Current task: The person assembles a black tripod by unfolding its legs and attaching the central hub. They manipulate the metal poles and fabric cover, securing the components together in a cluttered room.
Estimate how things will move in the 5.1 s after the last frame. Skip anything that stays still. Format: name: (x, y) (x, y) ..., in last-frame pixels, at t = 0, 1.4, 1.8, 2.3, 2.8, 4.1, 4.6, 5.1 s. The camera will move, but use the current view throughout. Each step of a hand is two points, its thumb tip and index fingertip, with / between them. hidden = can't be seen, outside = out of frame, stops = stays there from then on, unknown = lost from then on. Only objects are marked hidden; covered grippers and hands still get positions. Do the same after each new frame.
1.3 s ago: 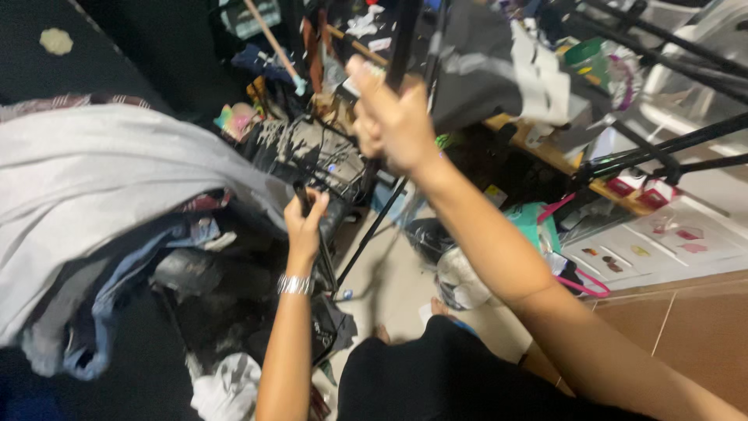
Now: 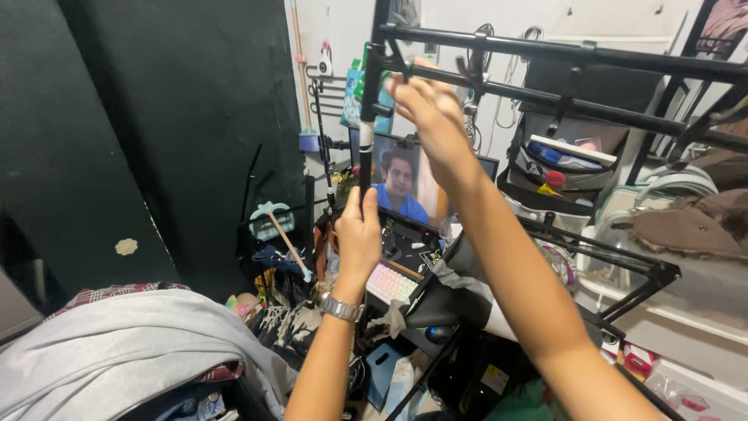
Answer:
black pole with white taped tip: (366, 193) (342, 233) (351, 235) (275, 242) (272, 263) (111, 321) (234, 350) (256, 309)
black metal rack section with hooks: (561, 80) (587, 205) (566, 218) outside outside outside outside outside
black frame with taped fabric shelf: (479, 298) (464, 275) (467, 294) (447, 259) (442, 254) (446, 251) (435, 255) (445, 262)
left hand: (373, 189)/(371, 193) (337, 181)/(346, 197) (343, 184)/(356, 200) (246, 188)/(263, 207) (282, 267)/(298, 279) (206, 305)/(212, 309) (264, 363)/(256, 350) (273, 345)/(264, 340)
right hand: (396, 87)/(390, 73) (535, 191)/(497, 188) (431, 214)/(427, 206) (351, 348)/(350, 317) (348, 337)/(339, 323) (308, 314)/(325, 292) (306, 320)/(320, 296) (317, 334)/(328, 306)

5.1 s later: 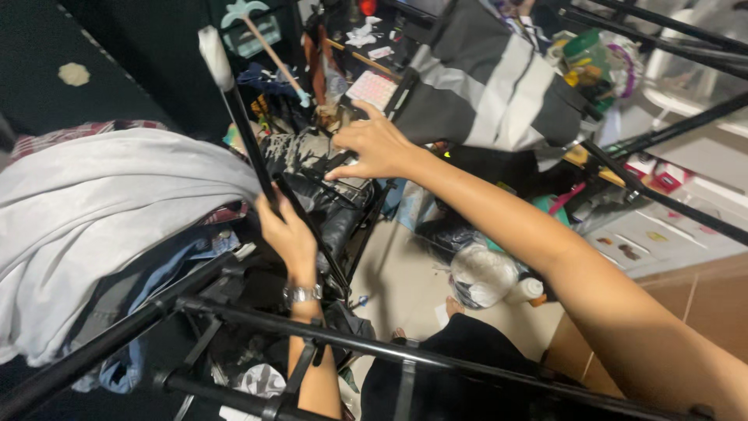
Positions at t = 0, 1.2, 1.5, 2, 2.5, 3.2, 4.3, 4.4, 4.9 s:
black pole with white taped tip: (255, 158) (324, 98) (309, 94) (276, 85) (249, 104) (186, 159) (236, 308) (235, 319) (248, 337)
black metal rack section with hooks: (407, 380) (620, 389) (643, 403) (743, 318) (292, 148) (298, 80) (315, 296) (312, 311) (328, 350)
black frame with taped fabric shelf: (491, 88) (431, 79) (416, 78) (407, 56) outside outside (463, 13) (457, 23) (409, 30)
left hand: (284, 196)/(273, 191) (328, 117)/(306, 123) (315, 109)/(291, 115) (283, 100)/(266, 107) (259, 112)/(251, 117) (245, 181)/(241, 184) (287, 313)/(281, 319) (288, 325)/(282, 331) (306, 346)/(296, 346)
right hand: (331, 183)/(340, 150) (501, 215)/(511, 200) outside outside (569, 6)/outside outside (306, 167)/(281, 123) (295, 198)/(252, 156) (316, 294)/(376, 235)

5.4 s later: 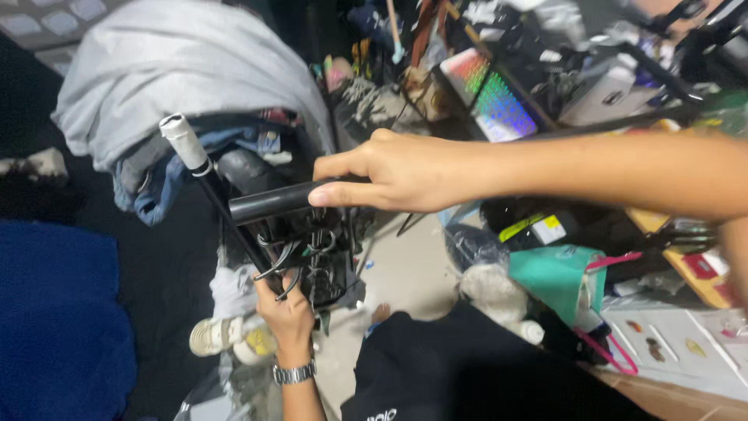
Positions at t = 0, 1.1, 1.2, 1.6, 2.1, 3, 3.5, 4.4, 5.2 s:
black pole with white taped tip: (251, 248) (257, 280) (266, 293) (246, 236) (232, 242) (414, 81) (475, 103) (478, 239) (458, 230)
black metal rack section with hooks: (306, 260) (312, 277) (316, 287) (304, 241) (289, 228) (427, 132) (470, 140) (498, 249) (496, 251)
black frame with taped fabric shelf: (538, 18) outside outside outside outside outside (432, 28) (496, 28) (496, 28)
left hand: (285, 271)/(278, 260) (286, 266)/(271, 257) (286, 270)/(275, 270) (293, 246)/(270, 234) (270, 248)/(259, 245) (447, 108)/(454, 127) (492, 127)/(486, 146) (489, 252)/(491, 242) (489, 269)/(479, 279)
right hand: (322, 197)/(338, 196) (363, 284)/(400, 258) (372, 295)/(425, 271) (345, 218)/(347, 179) (373, 203)/(400, 181) (381, 320)/(402, 307) (341, 320)/(349, 314) (597, 121)/(584, 115) (624, 163)/(605, 155)

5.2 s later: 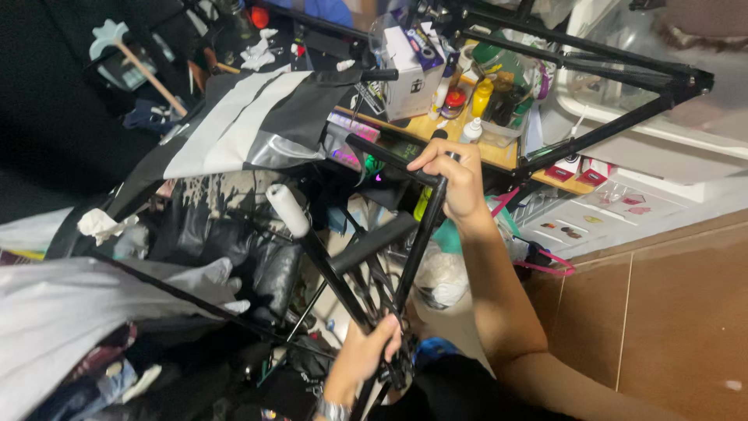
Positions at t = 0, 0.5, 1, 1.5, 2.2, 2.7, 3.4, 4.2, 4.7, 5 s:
black pole with white taped tip: (347, 298) (281, 356) (177, 240) (247, 252) (193, 343) (247, 406) outside outside (258, 363) (229, 397)
black metal rack section with hooks: (386, 310) (310, 355) (249, 271) (232, 268) (240, 311) (254, 376) outside outside (251, 404) outside
black frame with taped fabric shelf: (240, 126) (280, 75) (256, 164) (230, 214) (132, 183) (125, 186) (182, 282) (176, 336) (136, 392) (178, 357)
left hand: (395, 317)/(393, 329) (331, 346)/(327, 348) (260, 242)/(264, 247) (295, 291)/(267, 285) (301, 318)/(274, 306) (309, 368)/(283, 360) (343, 397)/(318, 411) outside (292, 401)/(273, 417) (290, 383)/(263, 400)
right hand: (432, 170)/(414, 167) (440, 163)/(425, 167) (340, 376)/(333, 341) (373, 236)/(339, 256) (225, 196)/(199, 182) (154, 268)/(148, 252) (262, 407)/(237, 388) (231, 243)/(231, 249) (256, 303)/(250, 302) (259, 293)/(254, 293)

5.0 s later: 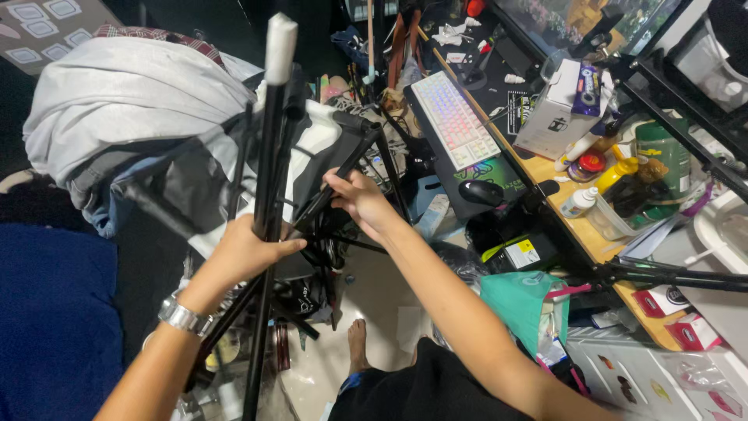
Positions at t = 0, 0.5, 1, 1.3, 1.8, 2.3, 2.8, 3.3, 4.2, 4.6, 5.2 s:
black pole with white taped tip: (264, 216) (269, 232) (296, 217) (355, 210) (188, 206) (97, 292) (121, 276) (125, 289) (238, 224) (292, 238) (282, 282)
black metal rack section with hooks: (251, 234) (252, 238) (277, 230) (329, 216) (227, 193) (136, 250) (160, 253) (182, 265) (261, 226) (313, 230) (296, 256)
black frame with taped fabric shelf: (257, 175) (241, 191) (256, 191) (285, 205) (328, 155) (308, 166) (286, 177) (296, 186) (312, 173) (300, 165) (353, 184)
left hand: (302, 244)/(280, 240) (294, 265)/(278, 259) (322, 240)/(325, 229) (360, 238)/(357, 219) (284, 217)/(280, 212) (194, 236)/(205, 232) (214, 240)/(227, 238) (224, 246)/(230, 244) (280, 227)/(280, 219) (337, 234)/(333, 225) (324, 247)/(317, 246)
right hand: (330, 176)/(327, 176) (356, 131)/(364, 139) (370, 147)/(378, 169) (390, 134)/(394, 151) (411, 128)/(406, 147) (406, 125)/(413, 145) (271, 261)/(269, 254) (294, 261)/(305, 256) (380, 167)/(374, 147) (352, 222)/(344, 221) (422, 183)/(428, 177)

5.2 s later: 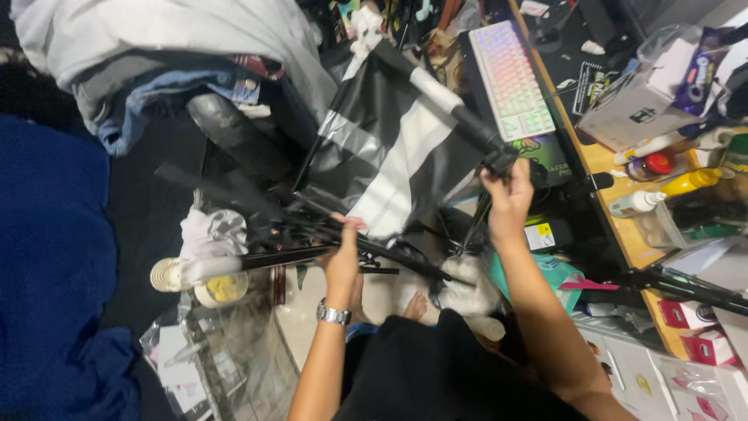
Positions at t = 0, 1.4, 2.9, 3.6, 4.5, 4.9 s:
black pole with white taped tip: (304, 254) (405, 163) (357, 149) (414, 142) (429, 129) (332, 66)
black metal rack section with hooks: (321, 228) (429, 185) (389, 164) (436, 144) (455, 146) (359, 66)
black frame with taped fabric shelf: (397, 158) (474, 229) (440, 136) (478, 143) (490, 151) (414, 73)
left hand: (353, 223)/(346, 221) (431, 215)/(433, 204) (419, 194)/(418, 186) (459, 171)/(457, 181) (482, 170)/(468, 179) (407, 102)/(387, 69)
right hand: (480, 174)/(487, 168) (525, 339)/(483, 324) (436, 221)/(419, 222) (472, 226)/(461, 230) (503, 235)/(494, 254) (510, 249)/(478, 247)

